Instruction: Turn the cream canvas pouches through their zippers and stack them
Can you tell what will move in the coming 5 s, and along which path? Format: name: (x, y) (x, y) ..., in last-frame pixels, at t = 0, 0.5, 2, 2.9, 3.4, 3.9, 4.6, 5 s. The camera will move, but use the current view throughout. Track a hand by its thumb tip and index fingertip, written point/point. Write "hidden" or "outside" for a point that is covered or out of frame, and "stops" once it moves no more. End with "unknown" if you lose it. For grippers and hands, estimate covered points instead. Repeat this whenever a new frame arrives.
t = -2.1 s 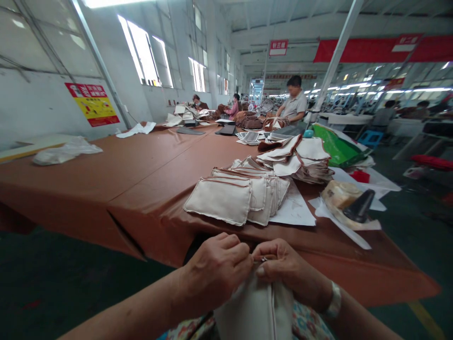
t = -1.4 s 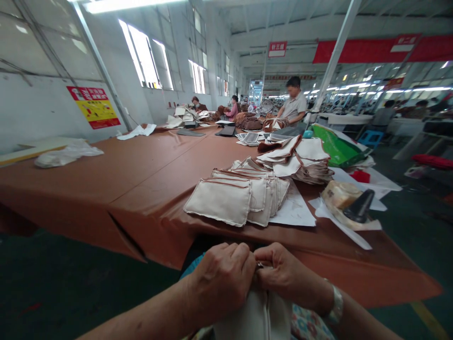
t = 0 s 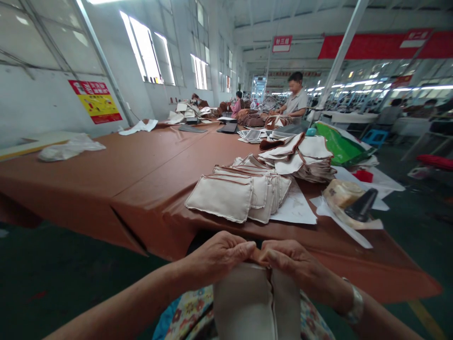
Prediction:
cream canvas pouch with brown trim: (256, 302) (255, 308) (276, 132) (280, 144) stops
cream canvas pouch with brown trim: (221, 198) (221, 198) (221, 198) (211, 200) hidden hidden (226, 269) (242, 268)
left hand: (260, 247)/(251, 273) (263, 267)/(249, 277) (216, 226)/(221, 224) (242, 195)/(240, 190) unknown
right hand: (266, 259)/(271, 279) (260, 265)/(270, 280) (277, 146)/(277, 147) (239, 177)/(240, 175) (234, 191)/(234, 186) (226, 191)/(226, 185) (246, 244)/(245, 246) (255, 238)/(254, 247)

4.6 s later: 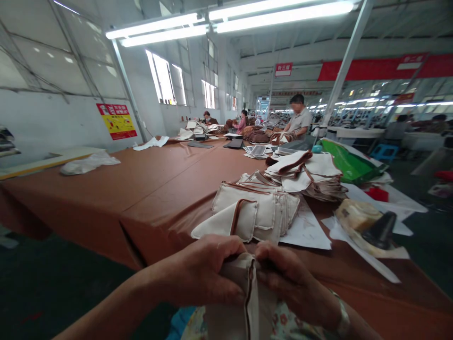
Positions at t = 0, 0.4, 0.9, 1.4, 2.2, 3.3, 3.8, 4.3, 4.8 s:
cream canvas pouch with brown trim: (239, 302) (256, 299) (261, 303) (271, 319) (281, 328) (276, 324) (276, 323) (268, 325) (263, 335)
left hand: (240, 306)/(245, 278) (253, 295)/(259, 278) (265, 278)/(266, 278) (273, 302)/(271, 294) (281, 322)/(272, 308) (276, 292)/(279, 299) (282, 290)/(284, 300) (275, 288)/(280, 300) (269, 293)/(269, 304)
right hand: (261, 275)/(259, 276) (269, 266)/(268, 277) (272, 278)/(273, 288) (283, 290)/(271, 282) (286, 280)/(282, 285) (275, 293)/(284, 292) (288, 284)/(286, 285) (281, 284)/(286, 293) (280, 292)/(285, 302)

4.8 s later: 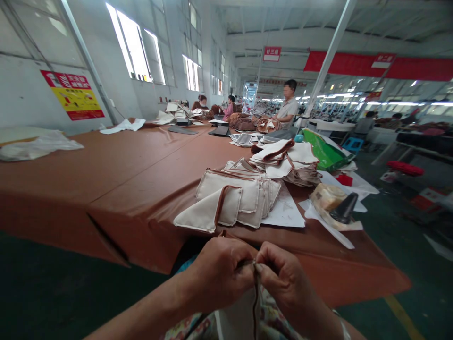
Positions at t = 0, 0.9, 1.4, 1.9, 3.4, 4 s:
cream canvas pouch with brown trim: (241, 310) (241, 319) (241, 322) (245, 316) (255, 317) (260, 322)
left hand: (249, 271)/(248, 281) (246, 270)/(250, 277) (240, 271)/(241, 280) (243, 272)/(244, 284) (257, 286)/(257, 288) (260, 290)/(256, 266)
right hand: (259, 269)/(263, 277) (253, 271)/(257, 281) (252, 277)/(252, 285) (255, 272)/(258, 286) (264, 269)/(264, 279) (273, 303)/(261, 284)

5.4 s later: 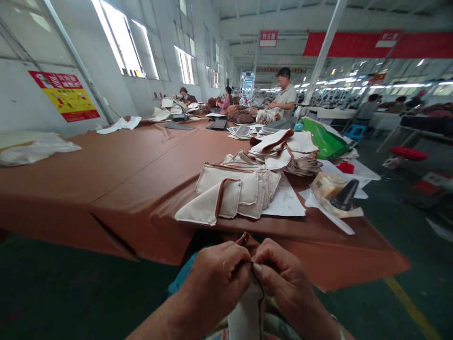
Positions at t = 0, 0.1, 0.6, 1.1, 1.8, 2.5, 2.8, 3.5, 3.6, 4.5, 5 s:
cream canvas pouch with brown trim: (248, 307) (246, 309) (247, 320) (243, 318) (226, 298) (230, 266) (227, 260) (222, 259) (222, 261) (233, 264) (238, 267)
left hand: (242, 266)/(249, 271) (240, 268)/(246, 274) (239, 268)/(241, 277) (248, 278)/(243, 278) (233, 262)/(234, 271) (231, 243)/(236, 248) (233, 238)/(237, 244) (232, 234)/(234, 240) (232, 235)/(233, 242) (231, 243)/(232, 253) (234, 243)/(231, 252)
right hand: (257, 266)/(260, 276) (256, 269)/(257, 279) (253, 275)/(256, 287) (253, 278)/(257, 288) (247, 262)/(240, 250) (246, 237)/(242, 239) (247, 238)/(240, 242) (240, 240)/(232, 240) (240, 239)/(233, 244) (238, 237)/(246, 248) (235, 247)/(240, 246)

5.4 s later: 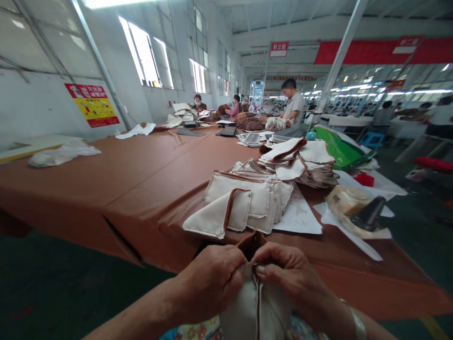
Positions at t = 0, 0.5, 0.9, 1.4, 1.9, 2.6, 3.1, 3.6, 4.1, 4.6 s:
cream canvas pouch with brown trim: (255, 307) (248, 325) (251, 333) outside outside (262, 337) (265, 337) outside outside (263, 322)
left hand: (242, 269)/(243, 282) (254, 265)/(243, 301) (266, 299)/(231, 310) (271, 319)/(232, 320) (267, 321)/(234, 315) (251, 329)/(239, 309) (246, 286)/(244, 296) (243, 291)/(244, 303) (253, 292)/(243, 301) (232, 300)/(205, 289)
right hand: (258, 273)/(254, 275) (269, 292)/(252, 290) (280, 313)/(258, 304) (269, 310)/(281, 322) (272, 297)/(278, 317) (268, 298)/(271, 310) (265, 289)/(259, 300) (264, 298)/(257, 309) (259, 303)/(262, 309) (290, 280)/(294, 292)

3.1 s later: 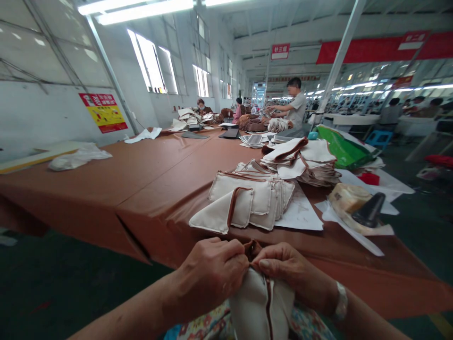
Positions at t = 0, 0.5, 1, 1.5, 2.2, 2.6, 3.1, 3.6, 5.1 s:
cream canvas pouch with brown trim: (260, 304) (261, 309) (257, 309) (259, 293) (240, 257) (236, 276) (220, 270) (224, 247) (239, 245)
left hand: (245, 265)/(243, 274) (243, 271)/(244, 281) (251, 270)/(243, 279) (233, 276)/(210, 268) (201, 262)/(199, 264) (248, 261)/(241, 265) (239, 258)/(235, 252) (235, 237)/(233, 239) (237, 230)/(233, 233)
right hand: (261, 266)/(257, 277) (260, 273)/(255, 285) (257, 280)/(260, 287) (282, 258)/(287, 270) (275, 266)/(282, 257) (255, 265)/(245, 247) (242, 250)/(244, 250) (238, 229)/(239, 238) (237, 223)/(245, 231)

